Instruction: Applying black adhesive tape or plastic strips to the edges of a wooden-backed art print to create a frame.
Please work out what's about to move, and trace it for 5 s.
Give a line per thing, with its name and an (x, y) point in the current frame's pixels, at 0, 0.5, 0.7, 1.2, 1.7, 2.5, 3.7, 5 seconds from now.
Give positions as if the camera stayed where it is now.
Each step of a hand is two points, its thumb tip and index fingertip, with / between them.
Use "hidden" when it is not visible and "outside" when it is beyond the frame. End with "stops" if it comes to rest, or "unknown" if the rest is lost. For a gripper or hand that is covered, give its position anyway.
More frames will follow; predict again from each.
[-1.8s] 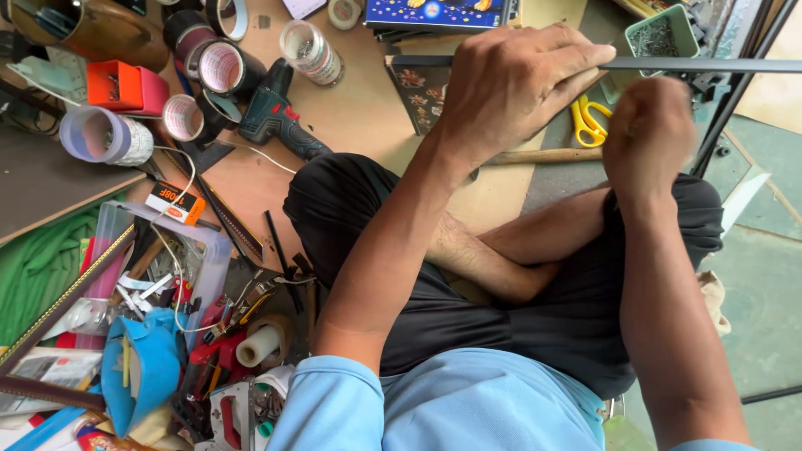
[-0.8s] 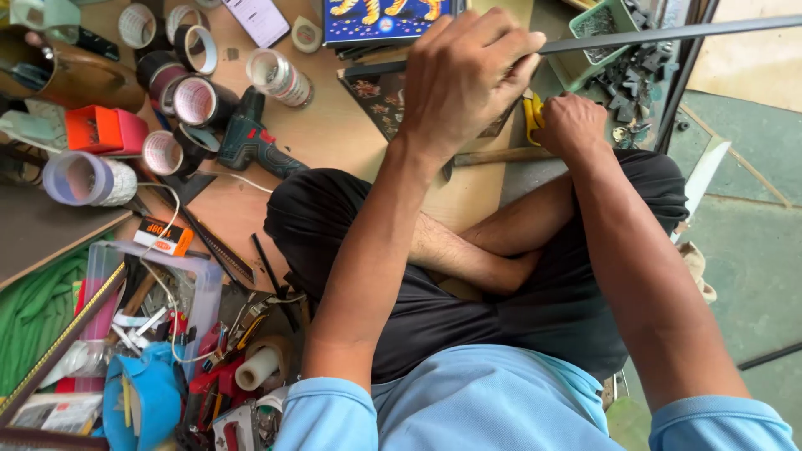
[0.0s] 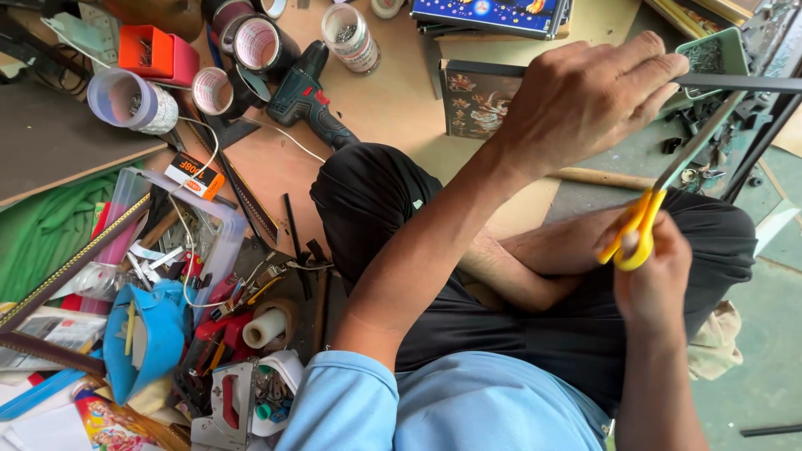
wooden-backed art print: (489, 103) (491, 108) (485, 110) (487, 104) (498, 101) (493, 113) (573, 113) (571, 114)
black edging strip: (689, 80) (691, 90) (686, 93) (493, 74) (504, 76) (498, 85) (578, 92) (576, 91)
yellow-handled scissors: (654, 200) (656, 186) (651, 179) (645, 127) (599, 160) stops
left hand: (662, 91)/(672, 66) (671, 98)/(674, 69) (668, 105)/(670, 75) (662, 95)/(669, 72) (662, 105)/(670, 82) (632, 101)/(693, 48) (579, 97)/(570, 74) (570, 96)/(564, 76)
right hand: (624, 227)/(620, 222) (626, 238)/(628, 191) (618, 229)/(633, 187) (629, 154)/(649, 142) (662, 137)/(692, 86) (664, 104)/(669, 93) (781, 57)/(763, 63) (750, 98)/(752, 91)

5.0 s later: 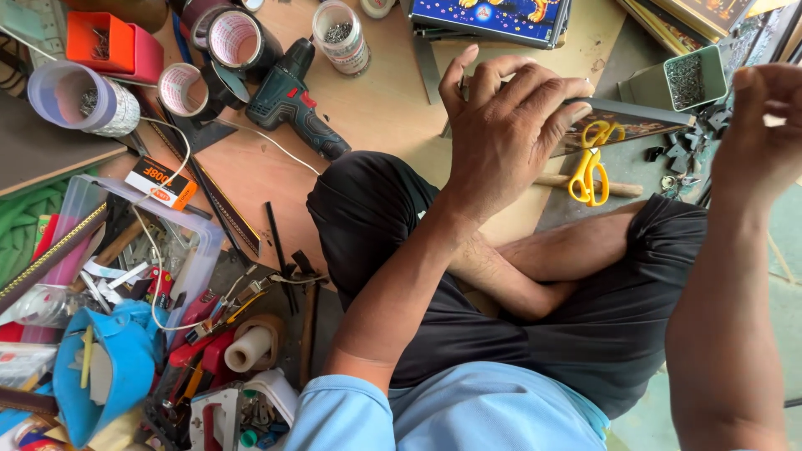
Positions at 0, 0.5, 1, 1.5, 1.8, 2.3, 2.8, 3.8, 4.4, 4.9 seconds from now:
wooden-backed art print: (589, 128) (583, 132) (577, 130) (574, 134) (570, 130) (572, 132) (577, 137) (603, 123) (593, 122) (589, 121)
black edging strip: (595, 105) (586, 105) (577, 102) (575, 107) (567, 107) hidden hidden (607, 101) (599, 96) (597, 97)
wooden-handled hammer: (558, 182) (558, 182) (558, 182) (558, 182) (558, 182) (558, 182) (558, 182) (561, 179) (586, 183) (757, 203)
left hand: (589, 110)/(583, 89) (587, 111)/(590, 88) (590, 111)/(594, 90) (593, 115)/(593, 102) (596, 116)/(592, 104) (592, 114)/(587, 103) (582, 113)/(584, 95) (589, 105)/(591, 94) (580, 100)/(587, 88) (582, 106)/(584, 93)
right hand: (736, 110)/(739, 102) (623, 106)/(628, 102) (612, 101)/(619, 102) (607, 118)/(616, 107) (605, 116)/(612, 106) (597, 139)/(596, 107) (600, 141)/(587, 100) (549, 183)/(552, 176) (574, 192)/(568, 175) (688, 251)/(695, 228)

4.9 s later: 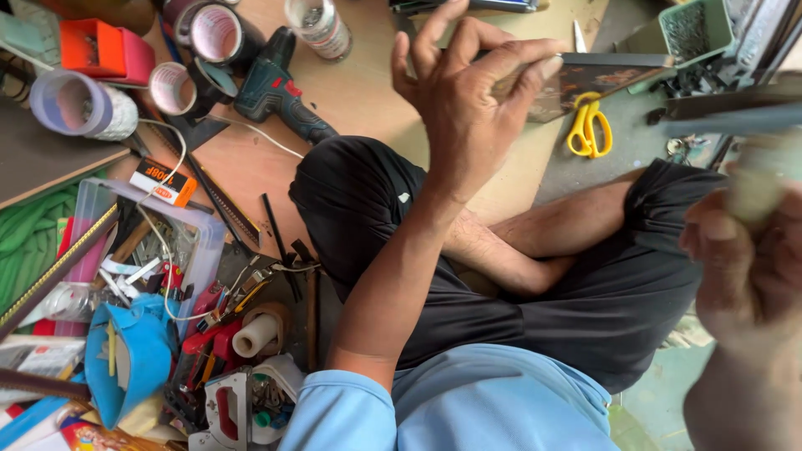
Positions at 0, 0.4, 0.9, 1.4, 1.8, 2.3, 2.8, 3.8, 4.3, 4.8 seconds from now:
wooden-backed art print: (564, 85) (566, 80) (561, 80) (552, 82) (556, 79) (572, 82) (647, 39) (507, 73) (525, 49) (519, 70)
black edging strip: (570, 59) (573, 57) (567, 57) (545, 56) (558, 53) (565, 53) (653, 110) hidden hidden hidden
wooden-handled hammer: (752, 163) (744, 106) (750, 103) (745, 89) (742, 79) (585, 181) (538, 190) stops
left hand: (555, 70)/(556, 55) (555, 66)/(554, 54) (554, 62)/(548, 48) (534, 63)/(543, 40) (534, 54)/(545, 41) (560, 64)/(562, 30) (506, 45)/(504, 24) (420, 40)/(430, 46) (424, 34)/(430, 30) (437, 45)/(445, 43)
right hand: (676, 218)/(683, 193) (735, 160)/(761, 104) (701, 142)/(713, 95) unknown

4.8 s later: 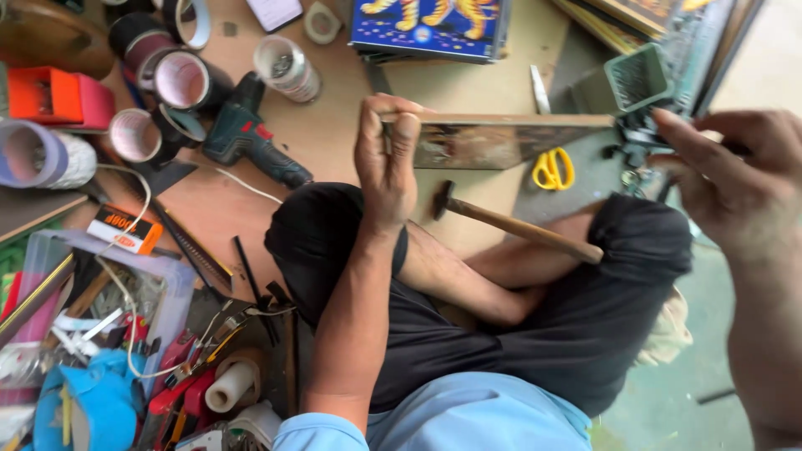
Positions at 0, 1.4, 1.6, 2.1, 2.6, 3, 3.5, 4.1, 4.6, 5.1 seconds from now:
wooden-backed art print: (491, 140) (454, 176) (453, 178) (469, 175) (497, 163) (433, 169) (425, 167) (441, 170) (432, 171) (430, 169)
black edging strip: (652, 120) (600, 156) (587, 155) (626, 154) (561, 135) (584, 148) (625, 145) (655, 157) (623, 155) (627, 145)
yellow-handled scissors: (551, 157) (551, 157) (551, 157) (551, 157) (551, 157) (551, 157) (543, 168) (552, 167) (655, 231) (590, 266)
left hand: (410, 118)/(418, 113) (422, 183)/(411, 93) (424, 184)/(419, 99) (395, 123)/(423, 111) (404, 126)/(393, 87) (579, 144)/(621, 117) (595, 154)/(604, 139) (603, 155)/(612, 141) (601, 160)/(603, 136) (603, 152)/(612, 124)
right hand: (713, 147)/(721, 120) (440, 144)/(437, 129) (431, 147)/(426, 130) (474, 149)/(470, 140) (595, 158)/(581, 136) (577, 177)/(594, 148) (560, 176)/(561, 166) (555, 183)/(558, 172) (651, 263)/(633, 259) (596, 336)/(568, 269)

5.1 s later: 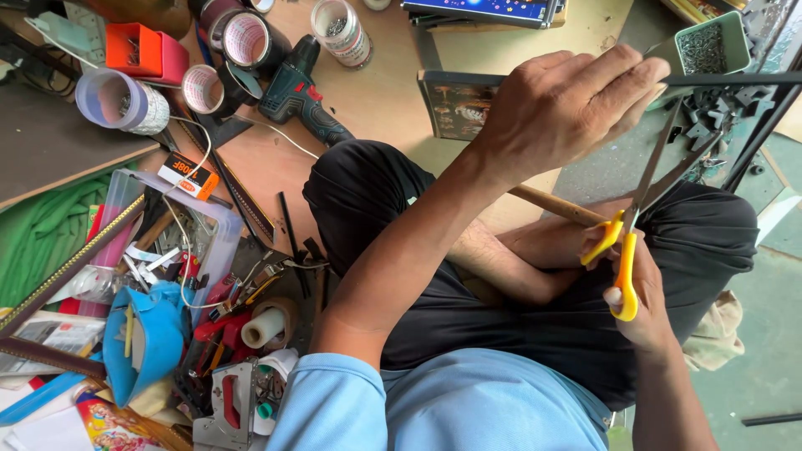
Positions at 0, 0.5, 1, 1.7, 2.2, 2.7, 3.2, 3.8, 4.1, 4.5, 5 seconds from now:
wooden-backed art print: (466, 106) (468, 103) (455, 101) (470, 105) (557, 100) (545, 99) (557, 104) (565, 93) (567, 102) (567, 97) (562, 97)
black edging strip: (677, 80) (684, 88) (462, 74) (478, 74) (560, 65) (551, 68) (553, 82) (563, 76) (570, 84) (565, 72) (559, 68)
yellow-handled scissors: (627, 225) (641, 161) (655, 138) (584, 144) stops
left hand: (650, 90)/(661, 56) (645, 100)/(657, 64) (638, 94)/(662, 59) (628, 70)/(691, 9) (559, 56)/(551, 31) (557, 79)/(530, 38) (552, 95)/(529, 61) (555, 93)/(540, 56) (565, 92)/(545, 58) (558, 86)/(542, 52) (552, 80)/(547, 45)
right hand: (623, 290)/(603, 230) (606, 226)/(619, 180) (618, 168)/(633, 160) (673, 79)/(668, 69) (640, 81)/(644, 80) (676, 77)/(680, 77) (759, 68)/(767, 60) (744, 65)/(744, 60) (753, 61)/(753, 50) (767, 57)/(768, 49) (764, 56)/(762, 52)

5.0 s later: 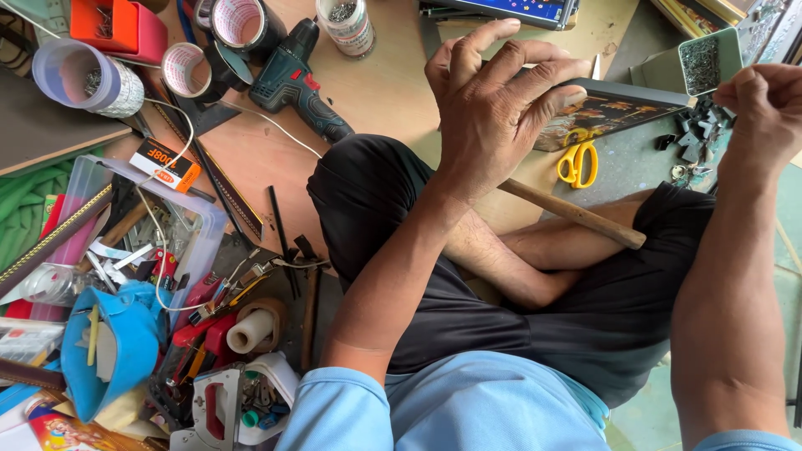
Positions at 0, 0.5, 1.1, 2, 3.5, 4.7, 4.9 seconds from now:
wooden-backed art print: (591, 115) (594, 117) (578, 117) (567, 108) (583, 110) (589, 98) (576, 104)
black edging strip: (591, 86) (594, 88) (581, 91) (564, 93) (595, 97) (590, 86) (576, 86)
wooden-handled hammer: (559, 207) (559, 207) (559, 207) (559, 207) (593, 206) (799, 108) (680, 123)
left hand: (583, 98)/(581, 62) (582, 98)/(574, 68) (582, 102)/(581, 79) (582, 103)/(588, 85) (584, 102)/(580, 88) (580, 94)/(572, 77) (569, 91)/(578, 69)
right hand: (746, 81)/(745, 77) (769, 104)/(750, 110) (615, 98)/(618, 87) (604, 100)/(605, 93) (570, 207)/(556, 181) (737, 205)/(735, 171) (740, 211)/(726, 182)

